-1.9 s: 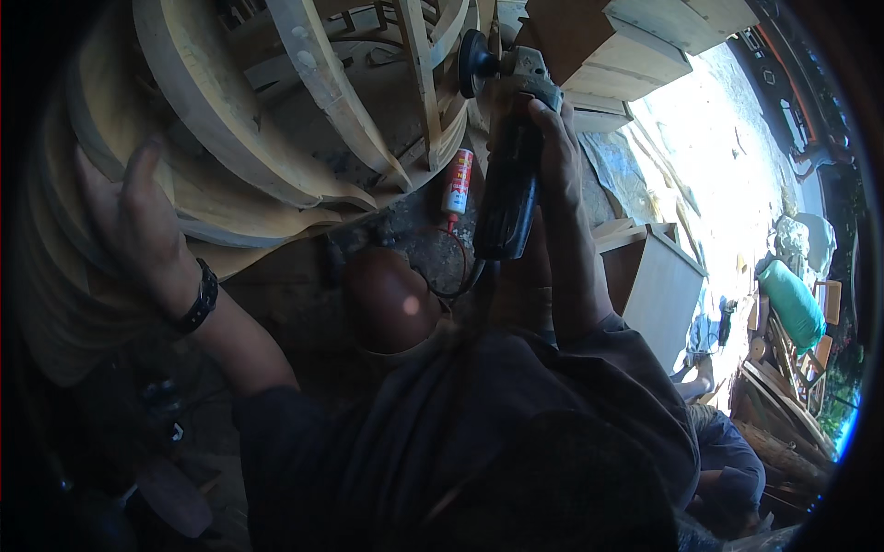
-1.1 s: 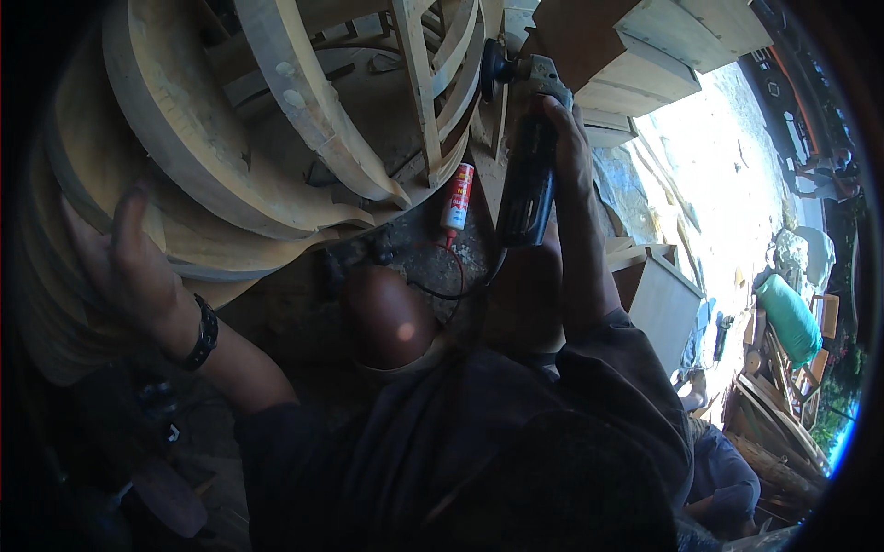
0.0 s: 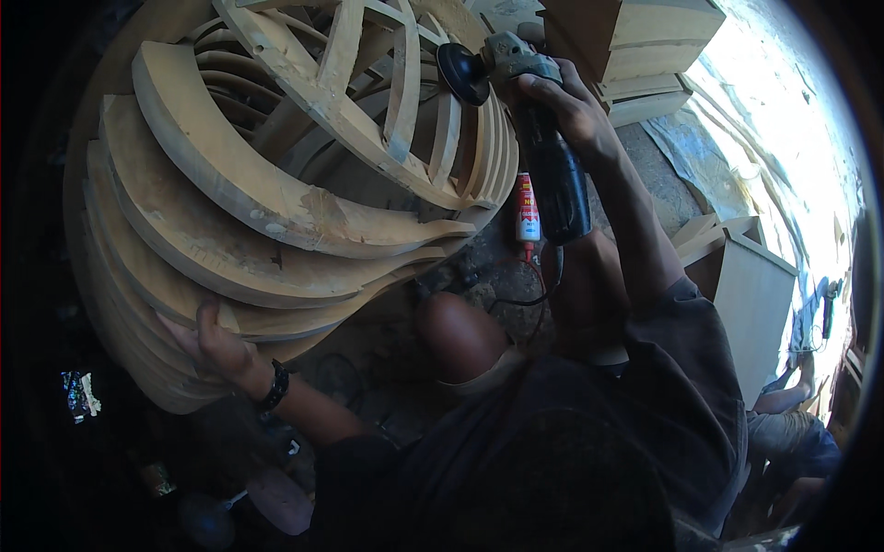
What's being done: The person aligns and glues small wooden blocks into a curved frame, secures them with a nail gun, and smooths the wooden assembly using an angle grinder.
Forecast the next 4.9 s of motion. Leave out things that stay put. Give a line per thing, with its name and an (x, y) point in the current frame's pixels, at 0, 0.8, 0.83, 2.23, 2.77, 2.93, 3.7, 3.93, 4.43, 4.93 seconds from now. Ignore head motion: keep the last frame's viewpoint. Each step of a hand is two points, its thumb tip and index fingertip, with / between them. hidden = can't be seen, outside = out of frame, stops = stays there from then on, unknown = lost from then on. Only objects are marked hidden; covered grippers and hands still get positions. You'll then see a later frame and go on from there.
black angle grinder: (540, 138) (533, 130) (534, 126) (520, 103) (537, 98) (551, 117) (591, 190) (580, 199) (584, 220) (600, 203)
left hand: (206, 295)/(160, 289) (206, 300)/(159, 294) (206, 301)/(159, 296) (206, 301)/(154, 291) (206, 299)/(162, 295) (205, 296)/(163, 291) (209, 267)/(155, 243) (200, 265)/(143, 248) (194, 260)/(159, 236) (194, 265)/(155, 244)
right hand: (524, 82)/(531, 64) (520, 74)/(525, 65) (518, 68)/(523, 62) (498, 44)/(498, 39) (518, 45)/(516, 51) (549, 68)/(533, 74) (622, 153)/(588, 139) (611, 161)/(574, 149) (622, 174)/(594, 163) (636, 161)/(600, 152)

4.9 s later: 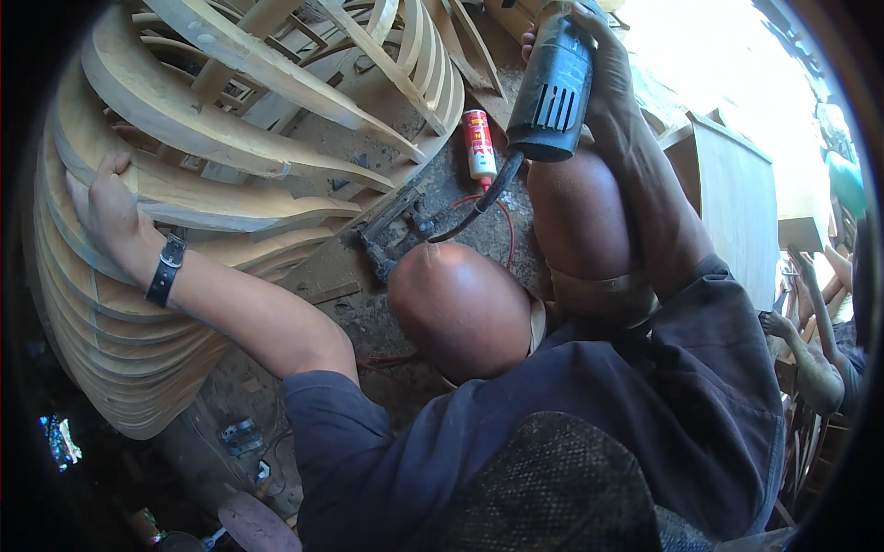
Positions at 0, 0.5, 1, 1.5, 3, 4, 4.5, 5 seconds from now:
black angle grinder: (558, 66) (565, 68) (554, 68) (561, 66) (545, 58) (553, 55) (559, 53) (570, 48)
left hand: (120, 145)/(91, 138) (120, 150)/(96, 140) (120, 144)/(95, 138) (119, 143)/(95, 134) (131, 172)/(97, 169) (135, 140)/(92, 153) unknown
right hand: (583, 11)/(548, 20) (587, 13)/(555, 21) (579, 10)/(548, 20) (578, 9)/(548, 23) (569, 9)/(531, 24) (562, 15)/(541, 24) (565, 13)/(550, 21) (586, 13)/(563, 5)

